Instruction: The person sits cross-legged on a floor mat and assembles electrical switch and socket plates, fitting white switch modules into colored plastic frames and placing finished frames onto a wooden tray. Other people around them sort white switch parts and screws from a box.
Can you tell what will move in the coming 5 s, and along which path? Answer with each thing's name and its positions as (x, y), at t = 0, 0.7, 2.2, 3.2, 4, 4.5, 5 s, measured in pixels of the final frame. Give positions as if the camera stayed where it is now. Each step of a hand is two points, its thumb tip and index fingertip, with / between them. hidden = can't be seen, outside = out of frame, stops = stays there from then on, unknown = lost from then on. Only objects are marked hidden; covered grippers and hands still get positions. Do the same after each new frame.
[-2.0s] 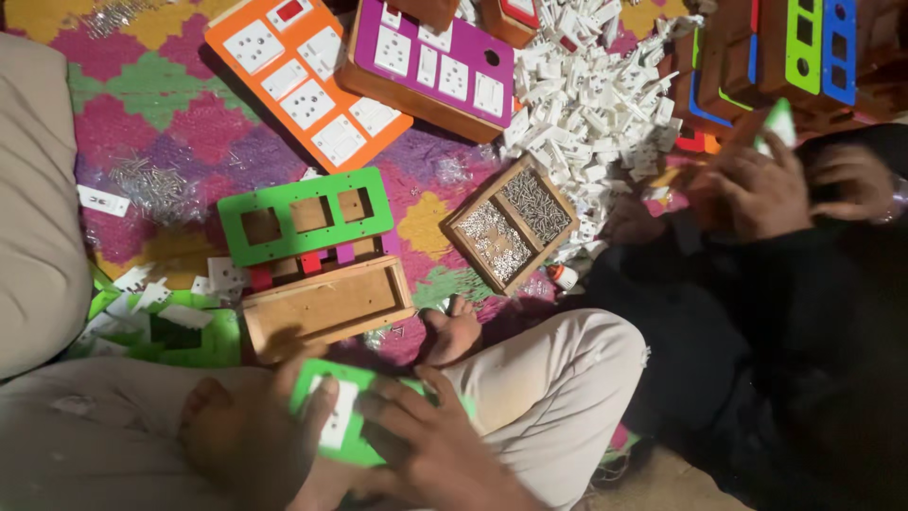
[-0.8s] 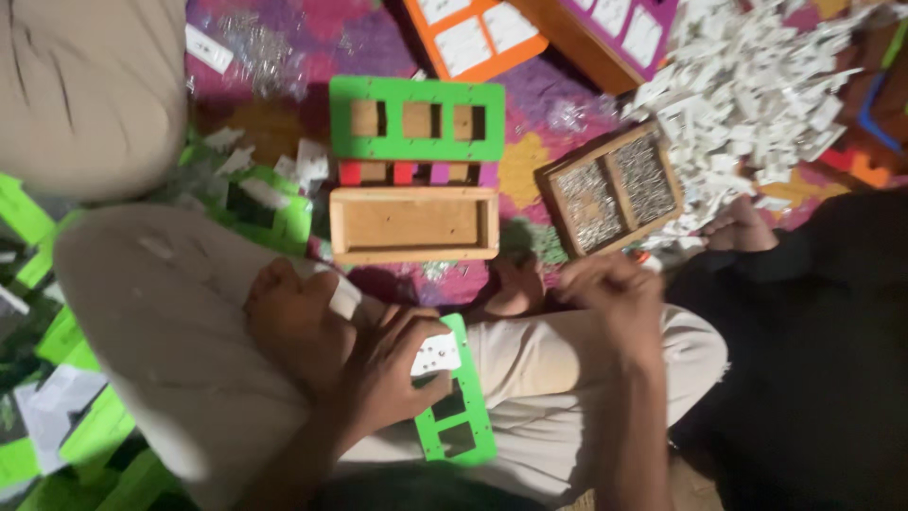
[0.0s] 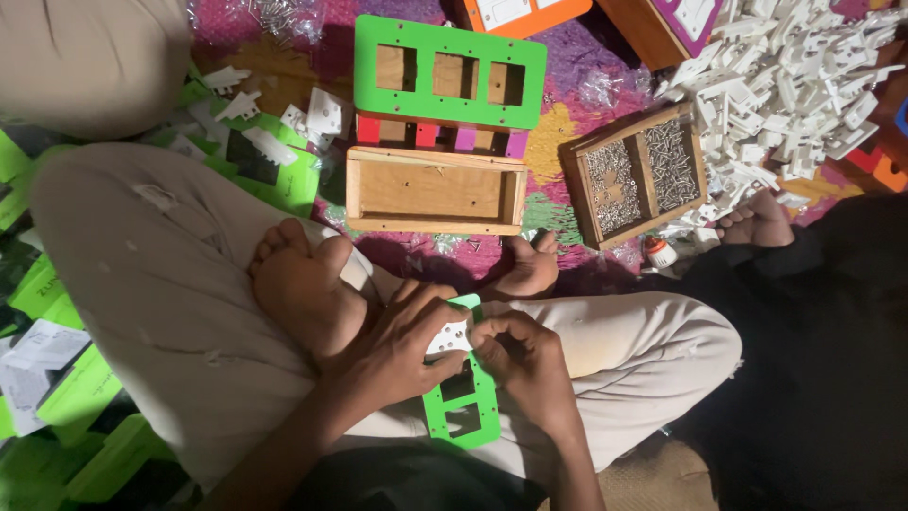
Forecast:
green three-slot faceplate: (458, 375) (452, 405) (442, 392) (452, 384) (447, 389) (433, 369) (451, 405)
white socket module: (448, 336) (439, 354) (446, 341) hidden hidden (430, 335) hidden
left hand: (460, 354)/(461, 312) (458, 371)/(465, 313) (440, 318)/(459, 281) (443, 333)/(465, 292) (435, 335)/(456, 296) (430, 325)/(442, 284) (435, 364)/(463, 316)
right hand: (479, 339)/(479, 335) (463, 385)/(464, 356) (467, 336)/(468, 323) (461, 317)/(457, 304) (457, 322)/(455, 310) (448, 316)/(447, 313) (641, 165)/(643, 152)

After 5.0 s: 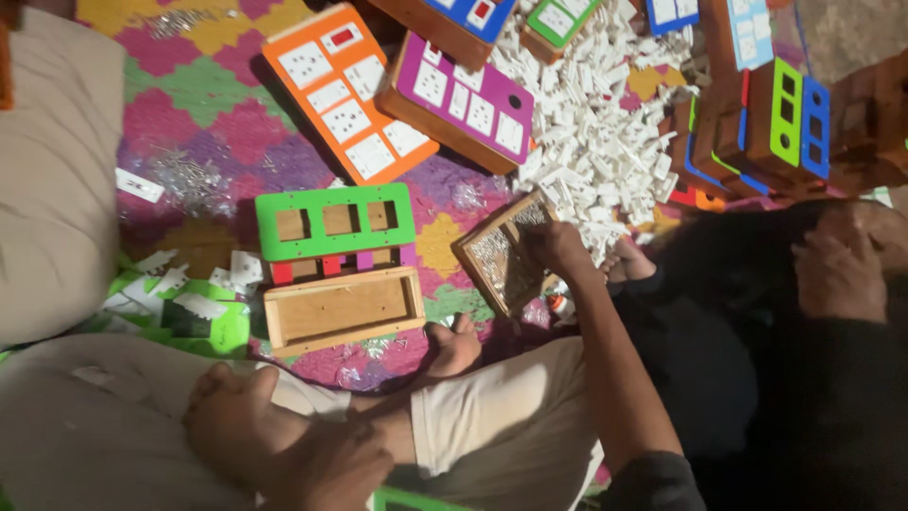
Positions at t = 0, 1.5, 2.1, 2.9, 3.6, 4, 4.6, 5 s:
green three-slot faceplate: (411, 502) (390, 348) (399, 353) (380, 360) (387, 357) (388, 356) (397, 355) (399, 357)
left hand: (389, 465)/(405, 410) (403, 404)/(401, 370) (403, 411)/(402, 377) (368, 428)/(373, 365) (375, 429)/(381, 354) (380, 423)/(390, 346) (391, 419)/(387, 352) (391, 421)/(387, 352)
right hand: (528, 242)/(527, 231) (422, 403)/(419, 394) (423, 403)/(421, 386) (494, 277)/(498, 272) (404, 421)/(403, 411) (403, 420)/(401, 410) (407, 419)/(406, 408) (405, 416)/(409, 409)

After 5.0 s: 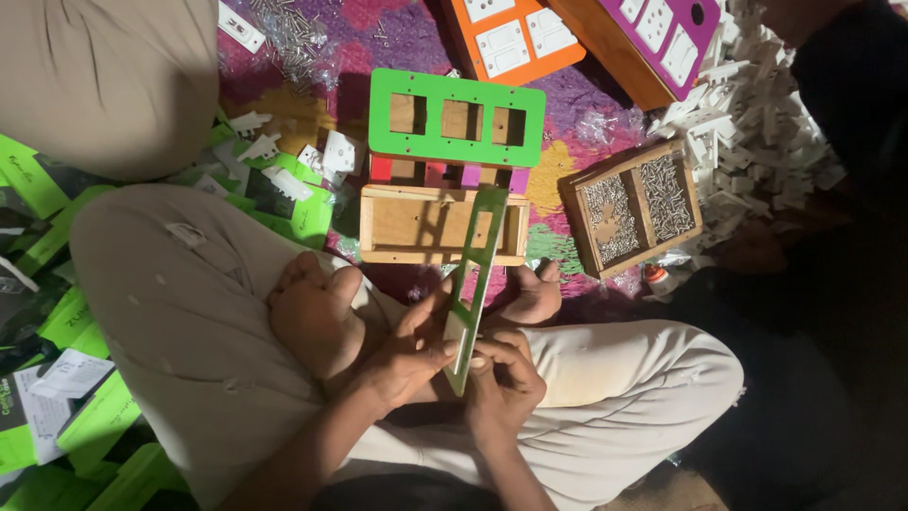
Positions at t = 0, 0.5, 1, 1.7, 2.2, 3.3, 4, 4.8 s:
green three-slot faceplate: (475, 288) (468, 285) (469, 287) (475, 289) (471, 286) (480, 295) (492, 306) (466, 301)
white socket module: (455, 341) (450, 338) (451, 338) (454, 339) (452, 338) (455, 349) (463, 360) (454, 351)
left hand: (455, 351)/(461, 278) (444, 350)/(461, 277) (447, 349)/(461, 278) (453, 355)/(462, 281) (451, 350)/(456, 276) (451, 367)/(478, 284) (455, 369)/(479, 289) (448, 368)/(457, 293)
right hand: (471, 351)/(475, 344) (463, 356)/(466, 343) (465, 358)/(466, 346) (468, 355)/(472, 345) (467, 357)/(475, 344) (476, 370)/(477, 347) (498, 343)/(479, 337) (472, 358)/(468, 339)

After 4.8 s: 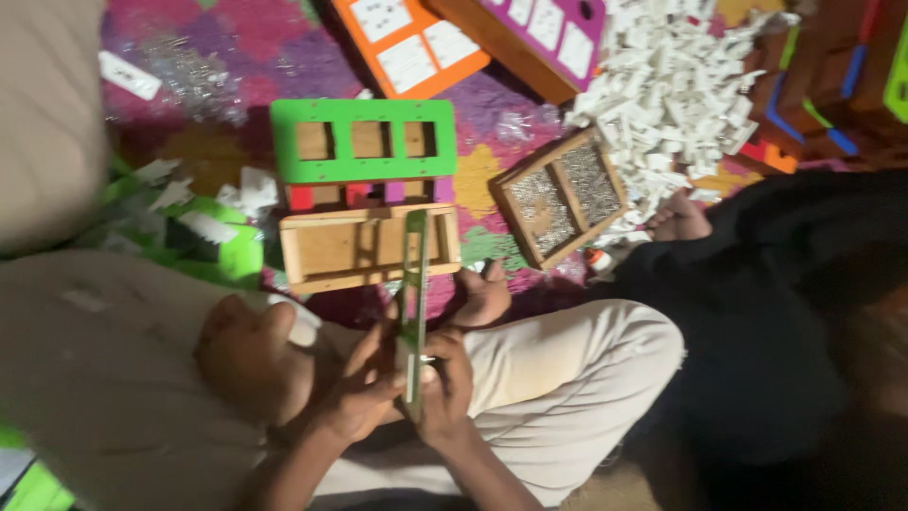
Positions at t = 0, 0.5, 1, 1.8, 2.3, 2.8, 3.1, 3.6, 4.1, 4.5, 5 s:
green three-slot faceplate: (413, 315) (440, 374) (436, 366) (438, 353) (441, 384) (454, 382) (449, 381) (454, 384) stops
white socket module: (409, 366) (402, 393) (400, 385) (402, 372) (410, 385) (413, 391) stops
left hand: (404, 385)/(406, 308) (417, 410)/(434, 322) (420, 407)/(424, 320) (427, 403)/(416, 309) (410, 416)/(435, 307) (424, 424)/(446, 338) (435, 415)/(437, 349) (430, 411)/(443, 362) stops
right hand: (425, 371)/(420, 352) (586, 168)/(592, 157) (623, 126)/(620, 132) (637, 137)/(657, 118) (465, 371)/(456, 348) (533, 260)/(530, 262) (585, 188)/(595, 185) (588, 196)/(593, 191) (615, 207)/(620, 212) (528, 304)/(523, 299) (478, 382)/(473, 375)

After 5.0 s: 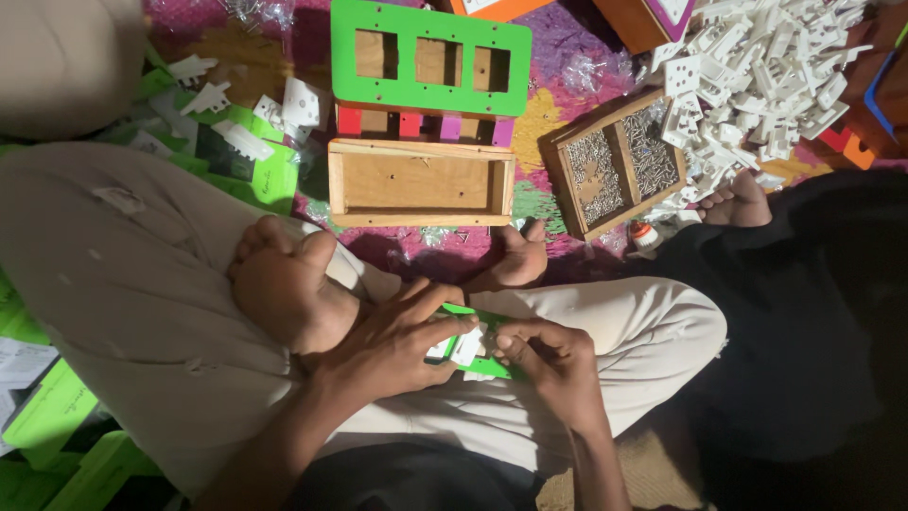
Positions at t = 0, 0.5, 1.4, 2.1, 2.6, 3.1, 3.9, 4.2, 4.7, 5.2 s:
green three-slot faceplate: (477, 345) (474, 345) (481, 343) (439, 245) (438, 242) (446, 243) (446, 243) (451, 245) (423, 238) (423, 237)
white socket module: (438, 345) (443, 347) hidden (428, 299) (429, 297) (433, 298) (433, 299) (432, 301) (420, 296) (419, 296)
white switch module: (468, 345) (468, 346) (470, 342) (435, 260) (435, 255) (442, 258) (442, 258) (445, 262) (422, 253) (422, 252)
left hand: (454, 363)/(472, 324) (456, 362)/(474, 324) (444, 366)/(477, 314) (429, 295)/(454, 259) (426, 291)/(455, 277) (432, 293)/(451, 257) (433, 294)/(449, 260) (437, 299)/(453, 245) (413, 289)/(442, 271) (413, 289)/(443, 266)
right hand: (502, 343)/(497, 335) (478, 335)/(484, 325) (583, 233)/(573, 221) (578, 212)/(574, 207) (495, 258)/(503, 249) (471, 262)/(482, 253) (466, 266)/(473, 258) (469, 271)/(472, 261) (492, 307)/(466, 258) (509, 296)/(461, 262)

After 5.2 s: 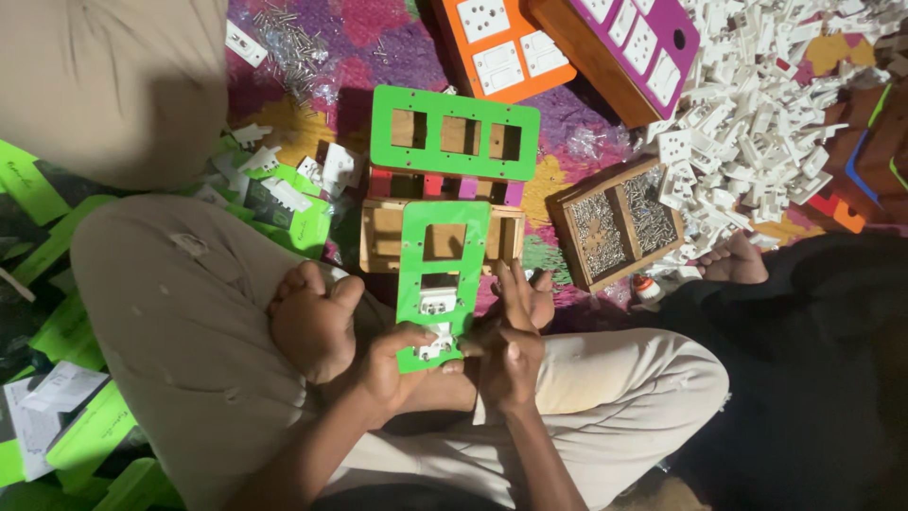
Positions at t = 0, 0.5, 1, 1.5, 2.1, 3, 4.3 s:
green three-slot faceplate: (440, 285) (441, 287) (426, 289) (475, 328) (475, 306) (482, 288) (480, 297)
white socket module: (434, 341) (434, 341) (426, 343) (430, 318) (431, 305) hidden hidden
white switch module: (438, 299) (439, 301) (426, 301) (463, 334) (464, 313) (475, 290) (468, 303)
left hand: (429, 334)/(456, 314) (427, 337)/(460, 313) (417, 341)/(451, 318) (456, 353)/(481, 305) (458, 345)/(467, 304) (462, 323)/(477, 281) (455, 342)/(470, 312)
right hand: (519, 344)/(474, 310) (516, 335)/(477, 325) (515, 327)/(476, 303) (630, 221)/(638, 213) (660, 246)/(656, 250) (504, 323)/(494, 310) (482, 333)/(483, 331)

